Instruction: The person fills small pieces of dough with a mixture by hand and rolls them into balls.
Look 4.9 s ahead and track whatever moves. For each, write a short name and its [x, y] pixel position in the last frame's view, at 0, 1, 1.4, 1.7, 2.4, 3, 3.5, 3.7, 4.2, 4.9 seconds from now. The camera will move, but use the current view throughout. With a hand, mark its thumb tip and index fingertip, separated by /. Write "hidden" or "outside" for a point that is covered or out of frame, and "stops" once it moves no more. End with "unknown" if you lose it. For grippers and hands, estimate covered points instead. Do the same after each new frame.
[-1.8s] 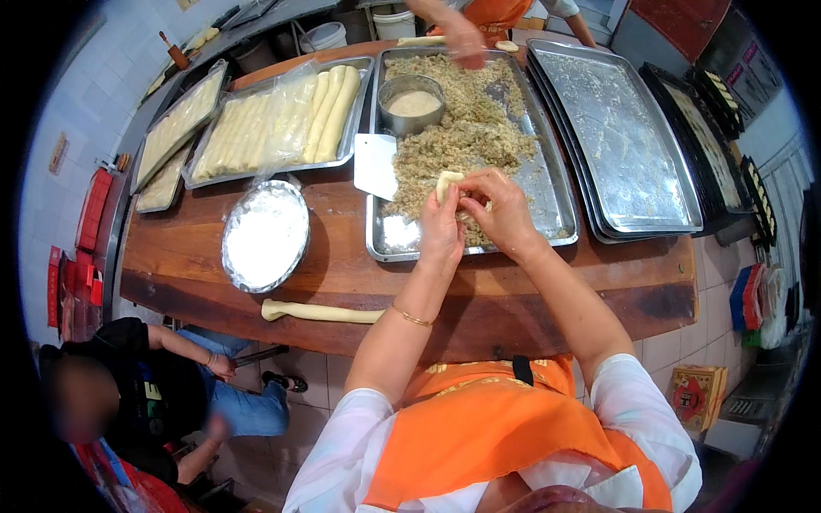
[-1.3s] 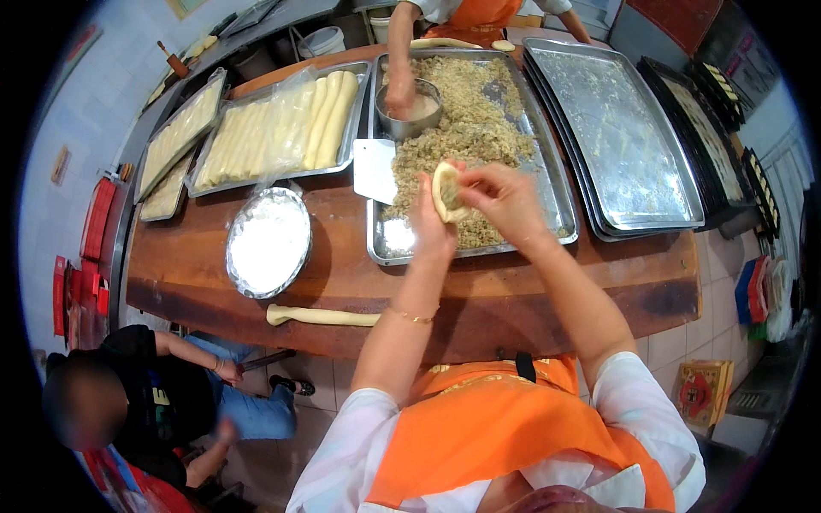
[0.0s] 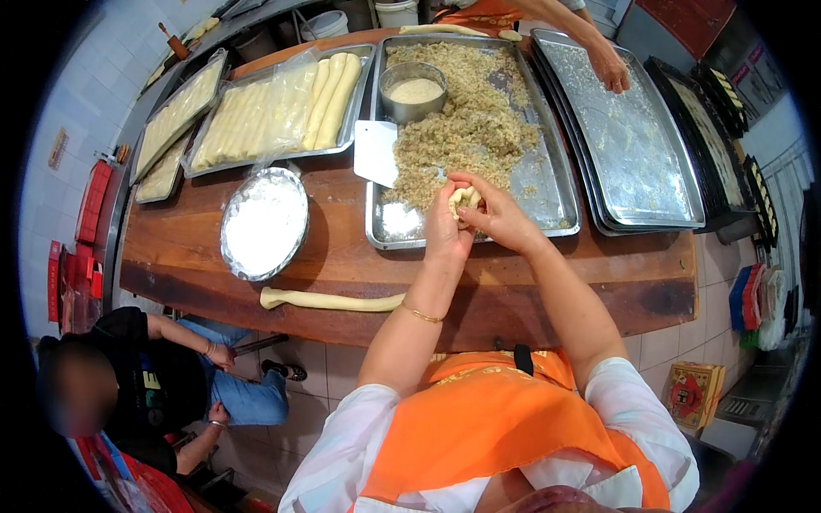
filled dough ball: [464, 201] [467, 211] [475, 215] [485, 222] [488, 234] [499, 237] [495, 246] [494, 246] [519, 237] [501, 251]
left hand: [444, 180]/[459, 182] [448, 180]/[465, 184] [448, 199]/[476, 189] [455, 209]/[483, 202] [460, 213]/[482, 218] [474, 222]/[503, 218] [476, 233]/[499, 229] [485, 236]/[491, 229] [525, 244]/[505, 207] [510, 260]/[498, 222]
right hand: [459, 210]/[454, 177] [466, 205]/[446, 176] [456, 245]/[446, 186] [466, 218]/[455, 181] [466, 234]/[446, 221] [499, 214]/[462, 220] [513, 211]/[460, 221] [506, 212]/[456, 230] [539, 199]/[494, 214] [523, 225]/[470, 221]

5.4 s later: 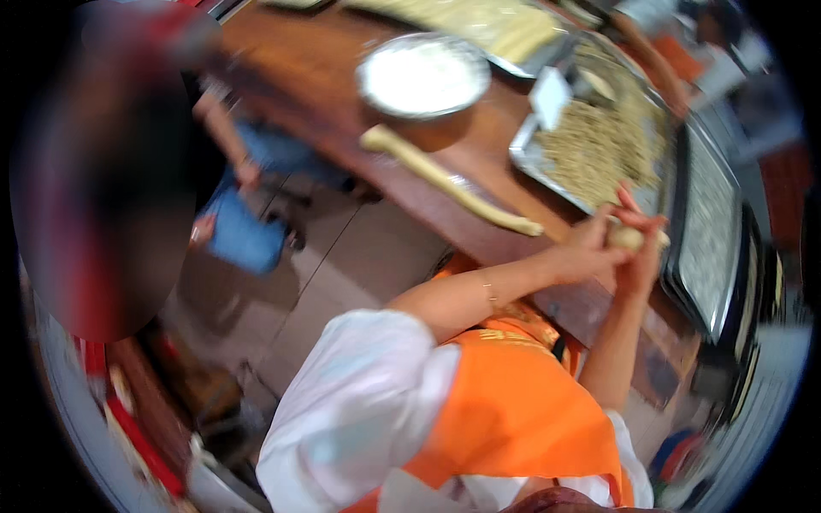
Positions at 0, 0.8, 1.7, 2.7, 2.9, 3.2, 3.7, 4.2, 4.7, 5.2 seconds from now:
filled dough ball: [625, 239] [588, 216] [588, 215] [586, 242] [592, 257] [570, 268] [561, 276] [562, 270] [562, 264] [578, 250]
small dough scrap: hidden hidden [618, 223] [617, 237] [616, 247] [616, 262] [593, 281] stops
left hand: [627, 236]/[626, 215] [576, 193]/[590, 202] [579, 190]/[595, 208] [593, 208]/[594, 231] [599, 238]/[599, 244] [568, 284]/[585, 261] [603, 255]/[602, 241] [580, 258]/[595, 238] [562, 270]/[583, 243] [573, 212]/[593, 241]
right hand: [663, 220]/[622, 220] [607, 219]/[609, 218] [607, 223]/[610, 217] [607, 242]/[610, 231] [610, 250]/[611, 241] [608, 268]/[612, 258] [616, 298]/[624, 284] [616, 301]/[623, 291] [615, 308]/[619, 300] [592, 278]/[616, 251]

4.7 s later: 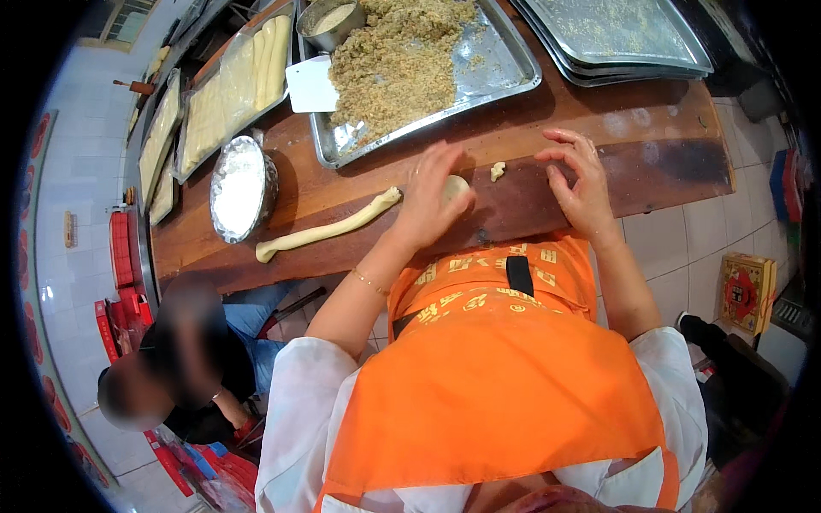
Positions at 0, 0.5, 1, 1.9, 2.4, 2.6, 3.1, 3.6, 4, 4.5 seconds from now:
filled dough ball: [455, 190] [449, 168] [578, 25] [591, 36] stops
long dough rope: [330, 230] [330, 230] [330, 230] [319, 234] [323, 234] [314, 235] [311, 236] [311, 236] [311, 236] [320, 224]
dough piece: hidden hidden hidden hidden hidden [390, 194] [460, 197] [452, 190] [432, 190] [446, 191]
small dough scrap: [498, 171] [498, 171] [498, 171] [498, 171] [498, 171] [498, 171] [481, 174] [463, 179] hidden hidden
left hand: [467, 191]/[458, 149] [412, 143]/[461, 138] [382, 143]/[427, 129] [369, 227]/[360, 214] [373, 220]/[373, 217] [371, 219]/[370, 208] [444, 196]/[441, 175] [441, 185]/[434, 173] [351, 225]/[344, 202] [282, 246]/[281, 228]
right hand: [554, 168]/[547, 159] [480, 181]/[465, 136] [569, 40]/[575, 8] [387, 212]/[379, 191] [382, 215]/[390, 206] [386, 190]/[394, 204] [459, 188]/[464, 169] [477, 179]/[477, 169] [433, 181]/[432, 175] [367, 216]/[367, 203]

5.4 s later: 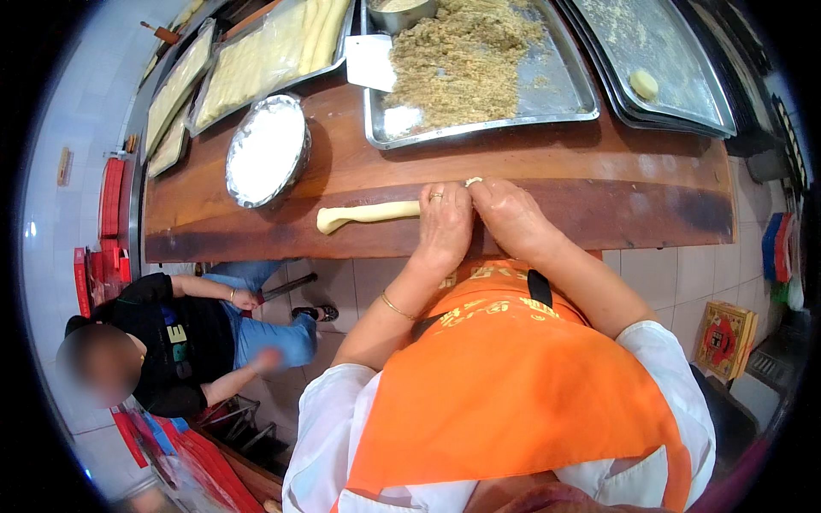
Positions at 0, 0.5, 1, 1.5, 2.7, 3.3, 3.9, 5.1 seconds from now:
dough piece: [494, 194] [494, 194] [521, 209] [519, 218] [493, 186] [522, 204] [473, 194] [464, 186]
small dough scrap: [473, 182] [523, 168] [531, 195] hidden hidden hidden hidden hidden
left hand: [468, 205]/[467, 200] [473, 203]/[469, 185] [505, 205]/[504, 193] [517, 160]/[527, 138] [568, 190]/[561, 144] [508, 207]/[507, 198] [465, 198]/[486, 167] [454, 181]/[477, 160]
right hand: [481, 207]/[480, 198] [525, 171]/[519, 164] [535, 197]/[535, 192] [535, 184]/[529, 176] [601, 186]/[598, 173] [543, 119]/[542, 109] [467, 69]/[467, 44] [475, 30]/[460, 52]

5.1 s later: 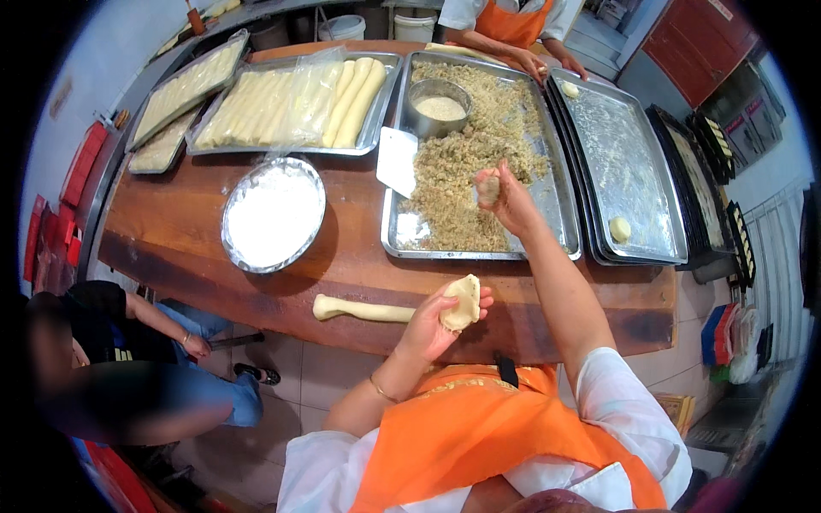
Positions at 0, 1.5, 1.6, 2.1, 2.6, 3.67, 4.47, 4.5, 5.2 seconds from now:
dough piece: [460, 303] [475, 197] [473, 196] [478, 199] hidden [472, 222] [466, 196] [452, 193] [478, 212]
clump of filling: [489, 190] [486, 204] hidden hidden hidden hidden [465, 198] [452, 195] hidden
left hand: [453, 297]/[473, 280] [472, 191]/[478, 186] [471, 193]/[475, 189] [473, 198]/[480, 185] [455, 181]/[482, 190] [460, 201]/[471, 201] [443, 179]/[458, 184] [438, 176]/[453, 182] [464, 189]/[474, 190]
right hand: [497, 160]/[478, 175] [485, 211]/[484, 188] [485, 214]/[485, 193] [483, 216]/[485, 201] [475, 207]/[477, 196] [470, 225]/[465, 195] [494, 195]/[488, 170] [496, 194]/[490, 170] [471, 217]/[465, 188]

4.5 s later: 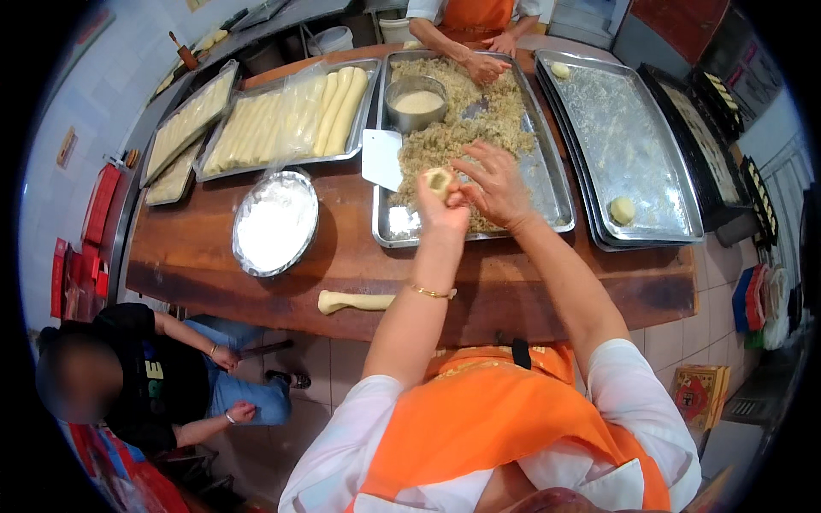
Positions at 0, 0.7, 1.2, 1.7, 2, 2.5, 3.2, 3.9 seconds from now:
dough piece: [437, 181] [464, 195] [464, 219] [483, 216] [494, 224] [505, 233] [511, 243] [510, 246]
left hand: [422, 167]/[436, 170] [447, 175]/[458, 175] [449, 190]/[461, 191] [465, 197]/[495, 195] [472, 204]/[497, 207] [480, 215]/[505, 218] [490, 224]/[518, 227] [496, 236]/[510, 229]
right hand: [475, 174]/[467, 152] [456, 201]/[449, 174] [466, 230]/[450, 187] [471, 214]/[467, 192] [475, 228]/[468, 204] [483, 234]/[469, 221] [509, 222]/[480, 221] [519, 222]/[477, 214]

